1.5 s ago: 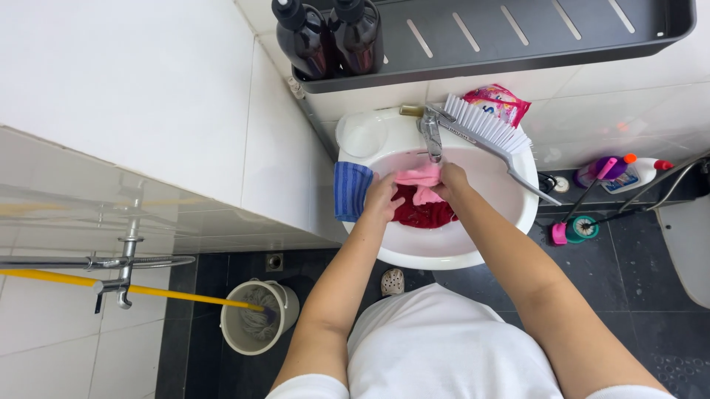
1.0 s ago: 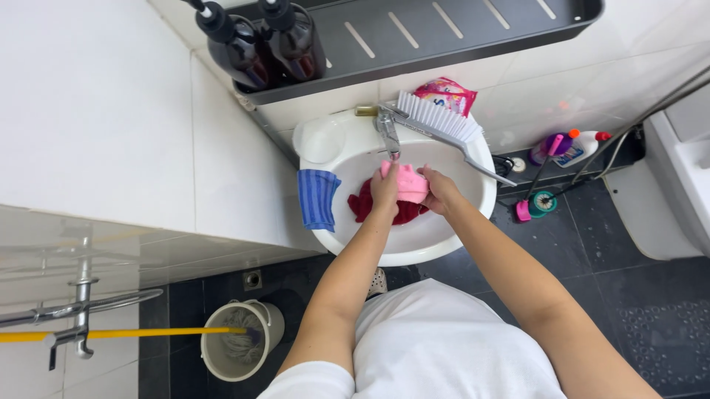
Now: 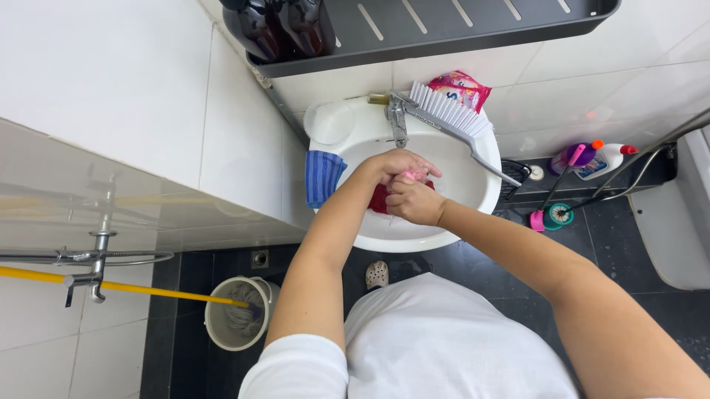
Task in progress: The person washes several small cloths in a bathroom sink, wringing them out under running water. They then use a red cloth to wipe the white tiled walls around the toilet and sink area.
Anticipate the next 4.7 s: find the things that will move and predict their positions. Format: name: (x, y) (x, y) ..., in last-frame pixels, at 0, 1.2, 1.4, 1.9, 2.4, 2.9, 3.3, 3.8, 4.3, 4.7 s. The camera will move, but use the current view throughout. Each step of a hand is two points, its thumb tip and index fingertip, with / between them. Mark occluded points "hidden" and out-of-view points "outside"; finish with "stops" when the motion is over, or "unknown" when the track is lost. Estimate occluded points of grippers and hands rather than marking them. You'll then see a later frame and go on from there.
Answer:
pink cloth: (412, 175) (409, 175) (400, 174) (380, 190) (360, 199) (378, 206) (387, 192) (378, 205) (358, 208) (359, 212)
left hand: (424, 173)/(441, 170) (415, 162)/(416, 149) (414, 163)/(395, 133) (362, 184)/(359, 181) (299, 188)/(302, 188) (319, 200)/(311, 177) (320, 188)/(321, 190) (347, 190)/(363, 188) (337, 186)/(331, 175) (344, 199)/(348, 195)
right hand: (398, 212)/(394, 210) (418, 177)/(418, 157) (406, 172)/(402, 163) (373, 189)/(379, 167) (396, 173)/(398, 175) (420, 210)/(424, 194) (425, 182)/(426, 171) (366, 213)/(367, 194) (370, 211)/(372, 193) (388, 209)/(386, 203)

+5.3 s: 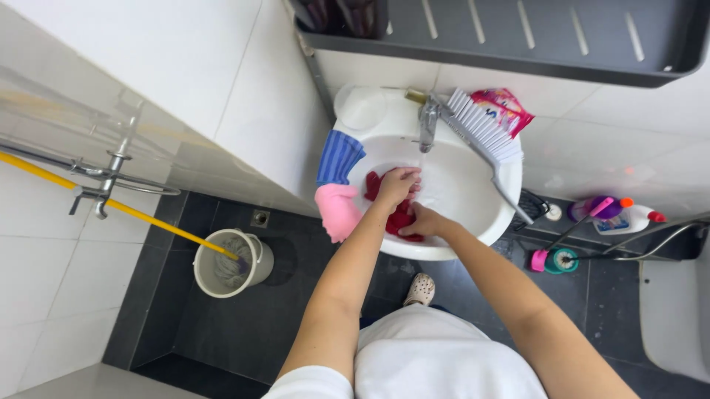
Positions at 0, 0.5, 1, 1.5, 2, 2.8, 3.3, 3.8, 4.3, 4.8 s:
red cloth: (399, 215) (421, 195) (425, 173) (386, 190) (373, 178) (404, 185) (388, 183) (391, 186) (401, 183) (391, 196)
chrome faucet lever: (429, 111) (429, 111) (429, 111) (429, 111) (429, 111) (412, 108) (399, 112) stops
left hand: (417, 174)/(421, 172) (435, 165)/(441, 162) (414, 186)/(411, 174) (413, 198)/(410, 191) (395, 183)/(386, 175) (412, 163)/(412, 164) (389, 206)/(382, 194) (395, 197)/(394, 170) (398, 183)/(395, 180) (407, 190)/(412, 181)
right hand: (403, 234)/(409, 212) (427, 215)/(442, 189) (445, 176)/(441, 164) (419, 184)/(407, 187) (402, 176)/(401, 178) (423, 128)/(422, 113) (410, 200)/(419, 198) (431, 174)/(427, 176) (476, 175)/(465, 166) (431, 185)/(418, 188)

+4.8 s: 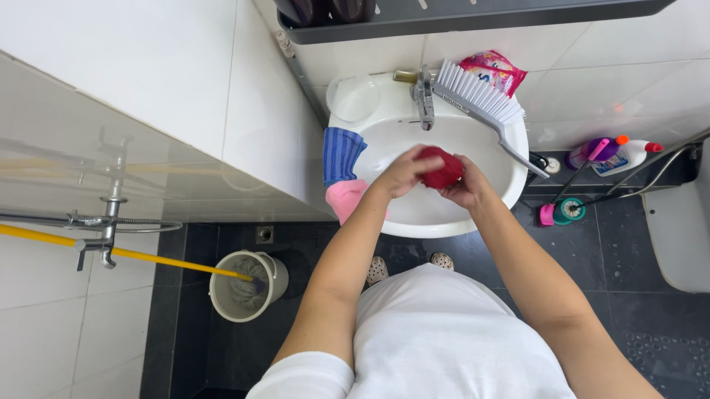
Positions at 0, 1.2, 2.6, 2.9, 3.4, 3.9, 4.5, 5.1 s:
red cloth: (439, 167) (439, 175) (429, 183) (428, 180) (438, 166) (438, 159) hidden hidden
left hand: (440, 163)/(441, 154) (427, 142)/(435, 149) (450, 175)/(439, 185) (444, 174)/(430, 179) (435, 145)/(432, 146) (429, 143)/(426, 137) (462, 145)/(475, 151) (447, 172)/(453, 177)
right hand: (458, 155)/(444, 161) (450, 161)/(435, 162) (415, 218)/(414, 214) (405, 214)/(404, 210) (456, 151)/(452, 145) (449, 146)/(451, 135) (432, 192)/(426, 194) (416, 202)/(412, 197)

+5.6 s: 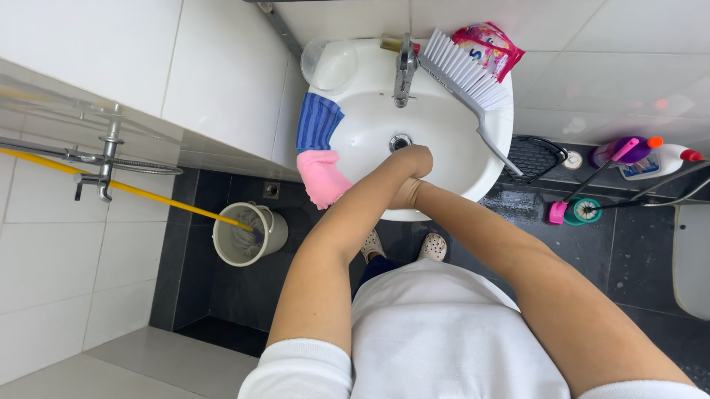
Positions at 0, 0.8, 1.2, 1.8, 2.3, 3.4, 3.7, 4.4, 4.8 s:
red cloth: hidden (414, 158) (440, 192) (496, 313) outside outside outside outside outside
left hand: (417, 168)/(418, 171) (393, 128)/(398, 133) (424, 173)/(432, 167) (493, 285)/(506, 276) outside outside outside outside outside
right hand: (384, 193)/(377, 191) (439, 164)/(437, 155) (458, 206)/(469, 200) (506, 349)/(526, 352) outside outside outside outside outside

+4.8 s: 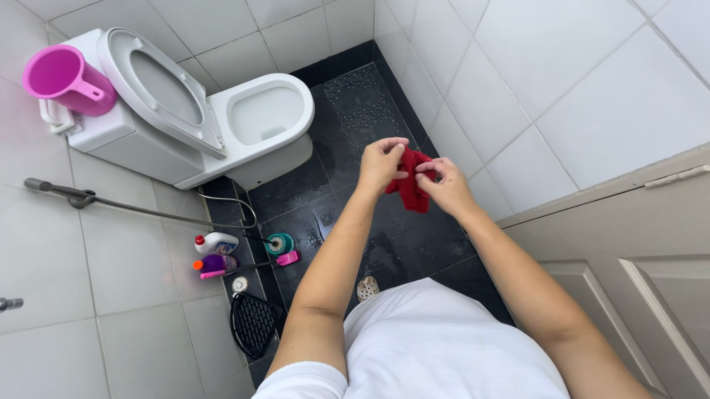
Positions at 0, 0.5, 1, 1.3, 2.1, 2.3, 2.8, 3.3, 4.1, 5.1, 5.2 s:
red cloth: (412, 181) (439, 194) (459, 206) (444, 209) (389, 165) (403, 156) (458, 136) (487, 101) (492, 87) (512, 93) (506, 88)
left hand: (402, 145)/(408, 141) (435, 178)/(429, 170) (450, 187)/(441, 183) (453, 182)/(445, 172) (377, 161)/(380, 151) (385, 166)/(386, 154) (424, 133)/(425, 124) (455, 117)/(451, 119) (469, 41)/(470, 42) (517, 59)/(519, 68) (517, 79)/(520, 89)
right hand: (416, 175)/(416, 170) (448, 169)/(442, 168) (468, 188)/(467, 180) (455, 186)/(445, 173) (411, 144)/(399, 133) (431, 128)/(423, 118) (489, 112)/(483, 102) (530, 75)/(528, 64) (544, 103)/(540, 92) (546, 72)/(537, 80) (547, 62)/(545, 70)

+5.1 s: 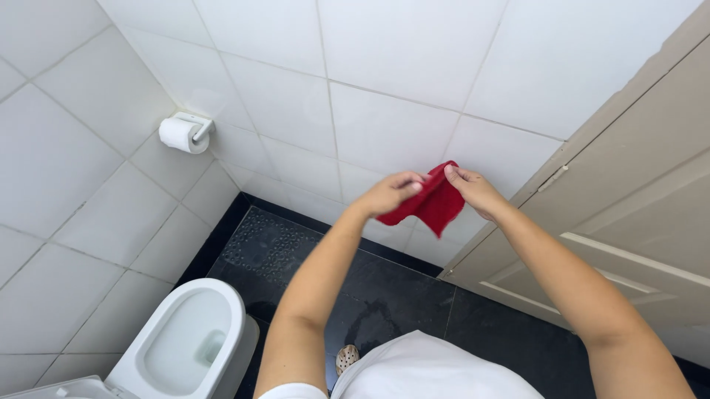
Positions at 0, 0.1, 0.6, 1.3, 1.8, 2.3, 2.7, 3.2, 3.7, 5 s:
red cloth: (433, 201) (428, 205) (419, 198) (427, 85) (407, 29) outside outside outside (391, 40) outside
left hand: (420, 185)/(426, 187) (435, 200)/(441, 201) (404, 203)/(402, 191) (403, 75)/(403, 50) (389, 71)/(386, 35) outside outside outside (362, 70)/(376, 38) outside
right hand: (446, 173)/(440, 175) (442, 168)/(439, 166) (437, 174)/(427, 162) (490, 71)/(501, 77) (409, 31)/outside outside outside outside (400, 56)/(421, 24) outside

